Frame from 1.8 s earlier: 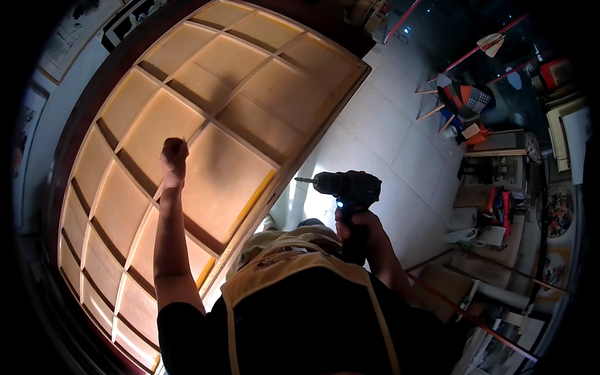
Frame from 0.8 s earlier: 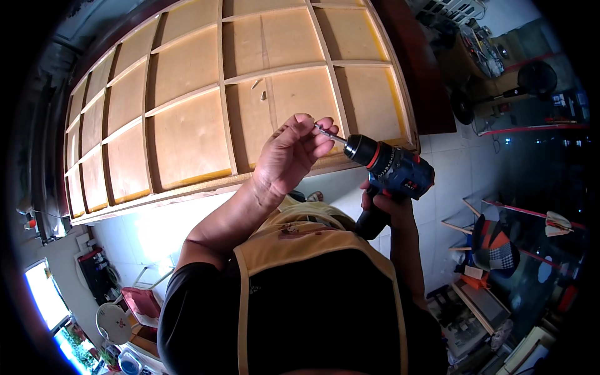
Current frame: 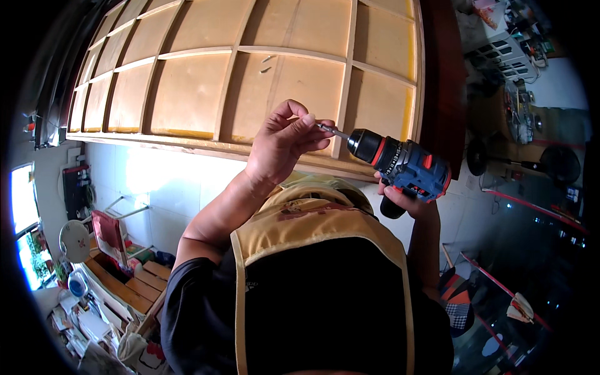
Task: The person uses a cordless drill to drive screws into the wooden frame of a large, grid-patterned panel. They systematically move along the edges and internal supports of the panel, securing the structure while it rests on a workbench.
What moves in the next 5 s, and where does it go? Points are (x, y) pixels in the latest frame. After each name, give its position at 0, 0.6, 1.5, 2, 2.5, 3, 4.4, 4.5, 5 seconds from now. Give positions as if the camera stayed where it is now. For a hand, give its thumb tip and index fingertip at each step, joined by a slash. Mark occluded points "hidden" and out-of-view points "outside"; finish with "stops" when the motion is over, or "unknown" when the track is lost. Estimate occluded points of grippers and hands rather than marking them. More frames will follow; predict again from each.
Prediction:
blue and black cordless drill: (409, 169) (437, 143) (437, 131) (470, 132) (433, 128) (437, 125) stops
large wooden grid panel: (192, 39) (192, 39) (192, 39) (218, 61) (232, 30) (236, 24) (186, 37) (187, 34) (196, 44)
small metal screw: (322, 126) (342, 115) (369, 120) (443, 87) (444, 85) (451, 84) hidden hidden hidden
left hand: (305, 116)/(306, 116) (354, 141)/(343, 118) (319, 172)/(305, 152) (315, 175)/(300, 153) (322, 180)/(309, 153) (318, 178)/(306, 158) (232, 134)/(230, 144) (234, 135)/(232, 146) (234, 137)/(233, 149)
right hand: (384, 189)/(384, 172) (423, 170)/(408, 154) (435, 153)/(421, 150) (455, 140)/(453, 130) (436, 144)/(448, 126) (411, 170)/(419, 146) (387, 184)/(389, 164) (387, 183)/(390, 164) (428, 141)/(444, 119)

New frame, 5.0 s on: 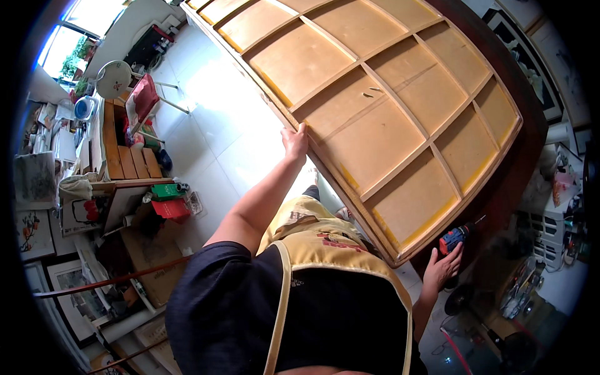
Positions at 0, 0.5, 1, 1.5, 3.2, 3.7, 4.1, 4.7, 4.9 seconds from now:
blue and black cordless drill: (453, 241) (455, 243) (405, 176) (319, 82) (277, 26) (269, 20) stops
large wooden grid panel: (333, 33) (260, 31) stops
small metal screw: hidden hidden (432, 107) (331, 47) (245, 52) (239, 50) stops
left hand: (302, 124)/(293, 131) (253, 130)/(257, 135) (234, 79)/(227, 59) (231, 66)/(236, 48) (229, 66)/(233, 52) stops
right hand: (437, 250)/(462, 243) (449, 252)/(465, 250) (392, 187)/(416, 166) (300, 105)/(322, 87) (275, 36)/(275, 46) (271, 27)/(272, 35) (268, 28)/(270, 35) stops

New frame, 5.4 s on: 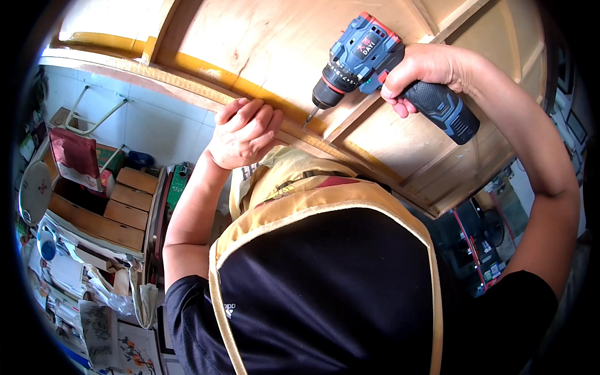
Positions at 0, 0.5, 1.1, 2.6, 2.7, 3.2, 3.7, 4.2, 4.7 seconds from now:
blue and black cordless drill: (367, 53) (367, 58) (448, 116) (421, 241) (424, 242) (438, 238) (457, 234) (474, 219) (508, 187)
large wooden grid panel: (300, 23) (300, 23) (300, 23) (300, 23) (300, 23) (300, 23) (300, 23) (300, 23) (526, 161)
left hand: (276, 136)/(283, 114) (280, 136)/(285, 113) (282, 139)/(287, 110) (452, 164)/(462, 160) (451, 140)/(460, 136) (467, 140)/(475, 138) (479, 185)/(487, 182) (491, 148)/(494, 146) (488, 154)/(491, 155)
right hand: (386, 96)/(390, 102) (387, 100)/(391, 105) (445, 164)/(424, 146) (412, 247)/(411, 238) (415, 247)/(414, 239) (432, 243)/(431, 236) (452, 238)/(452, 232) (471, 222)/(469, 216) (505, 190)/(503, 185)

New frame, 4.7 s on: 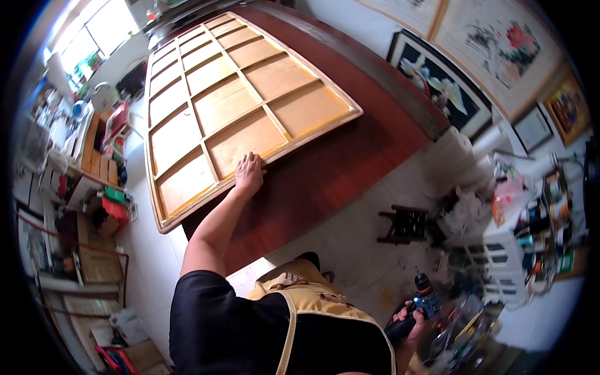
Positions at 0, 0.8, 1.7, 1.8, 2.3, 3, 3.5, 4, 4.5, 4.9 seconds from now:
blue and black cordless drill: (425, 302) (412, 121) (379, 88) (377, 87) (356, 91) (311, 101) (308, 108) (319, 107) stops
large wooden grid panel: (206, 77) (212, 78) (239, 120) (241, 125) (247, 135) stops
left hand: (262, 173)/(257, 163) (265, 196)/(254, 178) (326, 162)/(319, 149) (328, 163)/(320, 149) (331, 158)/(313, 145) (299, 180)/(273, 171) (301, 175)/(278, 170) (315, 162)/(313, 156) stops
right hand: (416, 311)/(408, 303) (406, 130)/(395, 133) (384, 93)/(373, 105) (381, 92)/(369, 104) (360, 100)/(353, 107) (326, 106)/(320, 111) (319, 105)/(324, 112) (330, 104)/(336, 110) stops

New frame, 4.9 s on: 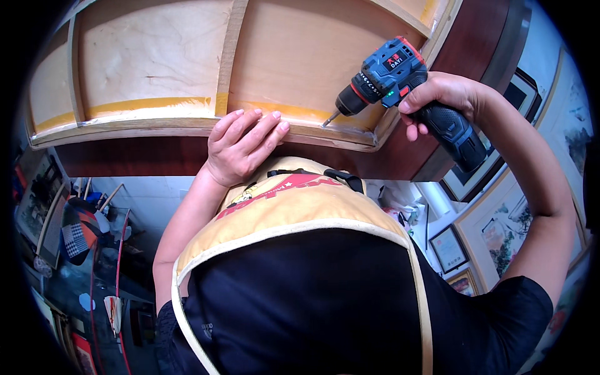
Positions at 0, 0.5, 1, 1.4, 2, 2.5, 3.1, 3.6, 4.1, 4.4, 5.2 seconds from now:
blue and black cordless drill: (394, 73) (395, 70) (395, 64) (396, 64) (490, 138) (475, 167) (466, 173) (478, 172) (474, 138) (476, 142) (484, 134)
left hand: (276, 137)/(284, 125) (277, 137)/(283, 125) (278, 139)/(283, 125) (277, 136)/(282, 124) (273, 132)/(281, 118) (269, 128)/(278, 114) (275, 130)/(271, 107) (275, 118)/(271, 104) (295, 121)/(286, 101) (293, 121)/(287, 104) (283, 124)/(278, 110)
right hand: (402, 109)/(404, 118) (401, 108)/(406, 116) (403, 103)/(406, 110) (403, 100)/(407, 111) (479, 166)/(460, 140) (460, 182)/(448, 163) (441, 188)/(452, 168) (453, 184)/(455, 162) (452, 152)/(452, 129) (454, 158)/(453, 132) (460, 158)/(451, 130)

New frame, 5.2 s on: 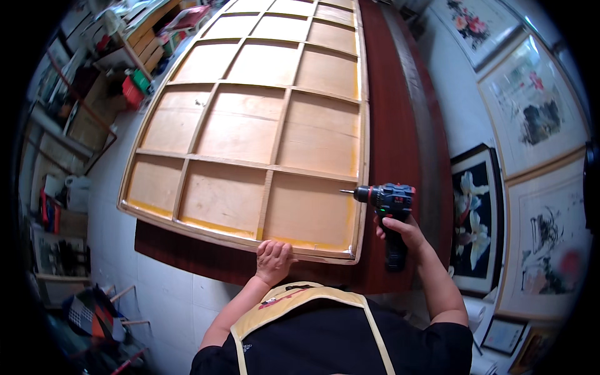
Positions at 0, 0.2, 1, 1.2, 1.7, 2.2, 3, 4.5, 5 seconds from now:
blue and black cordless drill: (393, 201) (394, 206) (350, 196) (342, 199) (342, 199) (344, 198) (340, 200) (331, 204) (376, 194)
large wooden grid panel: (267, 56) (274, 57) (249, 183) stops
right hand: (384, 221)/(379, 215) (387, 227)/(380, 220) (361, 211)/(360, 216) (355, 211)/(355, 217) (354, 214)/(355, 220) (355, 213)/(355, 219) (352, 212)/(353, 219) (346, 218)/(349, 220) (383, 218)/(370, 219)

